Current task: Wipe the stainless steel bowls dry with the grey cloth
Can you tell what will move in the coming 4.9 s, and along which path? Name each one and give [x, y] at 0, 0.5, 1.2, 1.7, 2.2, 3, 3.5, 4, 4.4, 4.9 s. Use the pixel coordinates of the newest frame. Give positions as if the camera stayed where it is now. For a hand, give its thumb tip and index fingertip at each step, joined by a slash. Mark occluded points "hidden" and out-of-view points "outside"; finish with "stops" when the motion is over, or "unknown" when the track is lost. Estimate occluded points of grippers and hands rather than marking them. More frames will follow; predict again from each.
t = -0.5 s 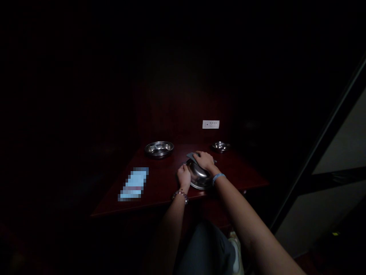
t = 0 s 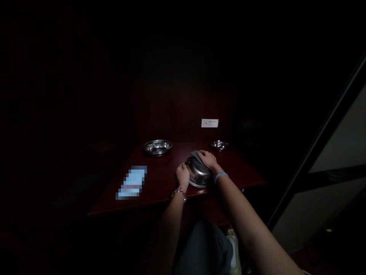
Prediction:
grey cloth: [198, 157] [212, 170] [207, 170] [200, 168] [197, 164] [199, 158] [200, 163] [193, 160] [197, 157] [200, 164]
right hand: [198, 153]/[197, 153] [213, 159]/[207, 157] [206, 167]/[207, 158] [189, 169]/[190, 158] [186, 165]/[185, 155] [197, 154]/[195, 150] [194, 161]/[192, 152] [187, 154]/[185, 148] [194, 153]/[192, 149] [194, 161]/[191, 152]

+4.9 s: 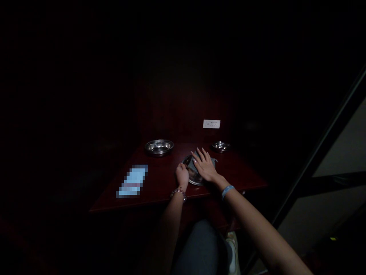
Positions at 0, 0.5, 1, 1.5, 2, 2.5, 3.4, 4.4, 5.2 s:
grey cloth: [200, 164] [194, 161] [203, 160] [196, 163] [197, 157] [202, 159] [195, 163] [195, 157] [208, 163]
right hand: [194, 162]/[192, 153] [188, 154]/[188, 146] [198, 154]/[198, 148] [189, 157]/[189, 148] [192, 152]/[192, 147] [202, 153]/[200, 151] [186, 165]/[182, 160] [193, 152]/[192, 153] [209, 156]/[206, 155]

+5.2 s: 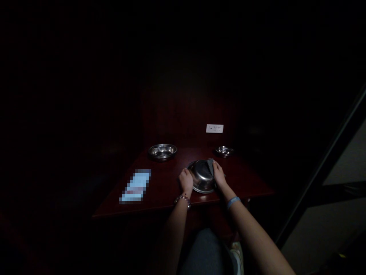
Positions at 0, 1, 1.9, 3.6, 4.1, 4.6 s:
large deep stainless steel bowl: [202, 176] [198, 173] [202, 173] [195, 169] [199, 169] [206, 163]
grey cloth: [212, 168] [210, 181] [230, 178] [212, 171] [215, 170] [220, 170]
left hand: [186, 169]/[192, 173] [182, 166]/[188, 170] [186, 164]/[189, 169] [178, 164]/[183, 167] [182, 164]/[185, 163] [194, 165]/[197, 166]
right hand: [213, 161]/[210, 160] [219, 172]/[217, 164] [243, 173]/[237, 169] [212, 162]/[207, 165] [216, 161]/[210, 163] [221, 164]/[215, 163]

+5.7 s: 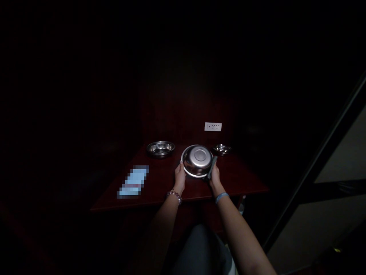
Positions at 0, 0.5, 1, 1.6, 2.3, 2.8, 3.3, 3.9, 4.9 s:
left hand: [183, 161]/[188, 163] [189, 161]/[193, 163] [189, 161]/[193, 165] [182, 161]/[186, 164] [189, 161]/[193, 163] [186, 161]/[190, 162] [181, 160]/[186, 159] [189, 160]/[193, 163] [192, 162]/[194, 162]

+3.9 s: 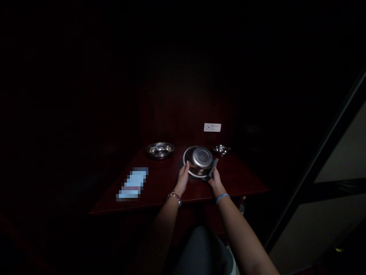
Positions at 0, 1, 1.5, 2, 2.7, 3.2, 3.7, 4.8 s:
left hand: [189, 161]/[193, 165] [192, 163]/[194, 163] [186, 161]/[190, 162] [181, 161]/[185, 160] [187, 162]/[189, 160] [185, 161]/[189, 160] [181, 161]/[186, 160] [183, 161]/[185, 158]

